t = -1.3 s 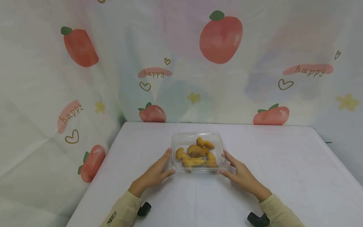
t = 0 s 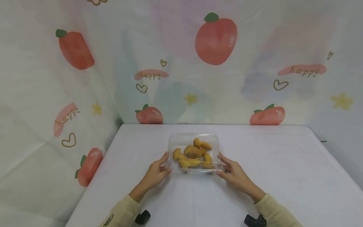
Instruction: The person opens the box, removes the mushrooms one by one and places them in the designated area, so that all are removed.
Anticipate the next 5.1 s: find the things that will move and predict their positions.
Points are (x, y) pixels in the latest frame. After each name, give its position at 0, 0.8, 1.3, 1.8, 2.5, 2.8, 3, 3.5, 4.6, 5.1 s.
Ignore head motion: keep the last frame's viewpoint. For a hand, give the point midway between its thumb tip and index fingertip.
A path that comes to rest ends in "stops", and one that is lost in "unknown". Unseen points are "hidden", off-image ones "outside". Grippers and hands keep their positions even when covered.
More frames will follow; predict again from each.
yellow mushroom with a brownish cap: (195, 153) (195, 153) (195, 153) (194, 154) (194, 156) (194, 158) (195, 160) (195, 163) stops
yellow mushroom: (202, 144) (202, 145) (202, 145) (201, 146) (201, 148) (201, 150) (201, 151) stops
left hand: (177, 160) (176, 159) (175, 159) (174, 161) (174, 161) (173, 160) (173, 159) (172, 153) (172, 138) (172, 133)
right hand: (223, 161) (223, 162) (222, 160) (223, 161) (224, 161) (225, 159) (226, 158) (226, 153) (227, 140) (226, 134)

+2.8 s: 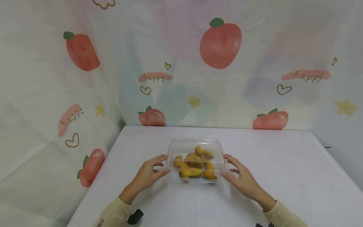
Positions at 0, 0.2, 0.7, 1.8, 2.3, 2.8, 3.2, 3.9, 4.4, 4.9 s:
left hand: (175, 162) (175, 162) (175, 155) (175, 141) (175, 135) (177, 131) (178, 132) (180, 136) (180, 138) (177, 139)
right hand: (228, 163) (229, 162) (230, 156) (231, 143) (229, 137) (227, 132) (224, 133) (223, 136) (223, 138) (226, 137)

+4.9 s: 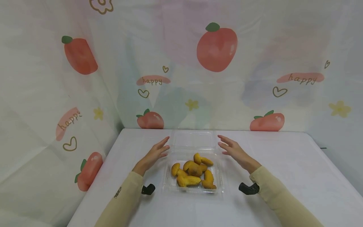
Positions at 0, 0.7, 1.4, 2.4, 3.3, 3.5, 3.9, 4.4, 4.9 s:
left hand: (176, 141) (174, 141) (178, 153) (176, 163) stops
right hand: (224, 139) (225, 140) (221, 147) (212, 155) (205, 162) (204, 164) (203, 166) (203, 169) (203, 170)

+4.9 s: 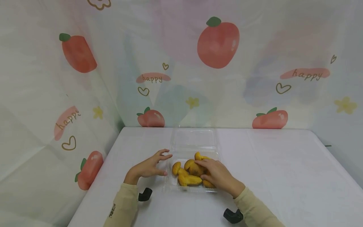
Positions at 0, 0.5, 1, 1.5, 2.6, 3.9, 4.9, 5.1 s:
yellow mushroom with a brownish cap: (198, 168) (198, 168) (202, 161) (212, 156) (233, 146) (233, 154) (230, 157) (230, 157)
right hand: (204, 169) (204, 167) (206, 160) (212, 153) (238, 142) (239, 151) (237, 154) (236, 154)

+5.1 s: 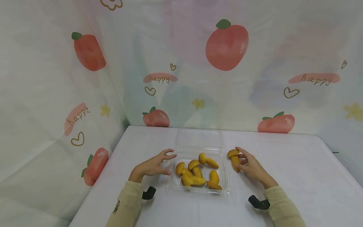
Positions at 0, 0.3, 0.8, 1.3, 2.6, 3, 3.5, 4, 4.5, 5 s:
right hand: (241, 157) (242, 157) (244, 155) (245, 151) (235, 149) (232, 150) (227, 153) (219, 158) (213, 161) (210, 163)

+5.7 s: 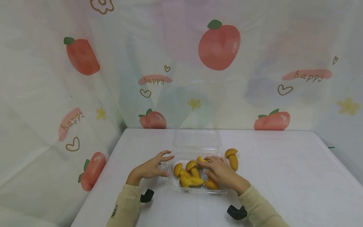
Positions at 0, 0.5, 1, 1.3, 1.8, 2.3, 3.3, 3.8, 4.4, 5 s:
yellow mushroom: (205, 163) (204, 161) (204, 160) (206, 158) (213, 154) (221, 150) (234, 149) (241, 150) (247, 156) (246, 159)
right hand: (207, 167) (208, 166) (210, 159) (211, 157) (219, 153) (226, 150) (240, 147) (247, 148) (252, 154) (252, 157)

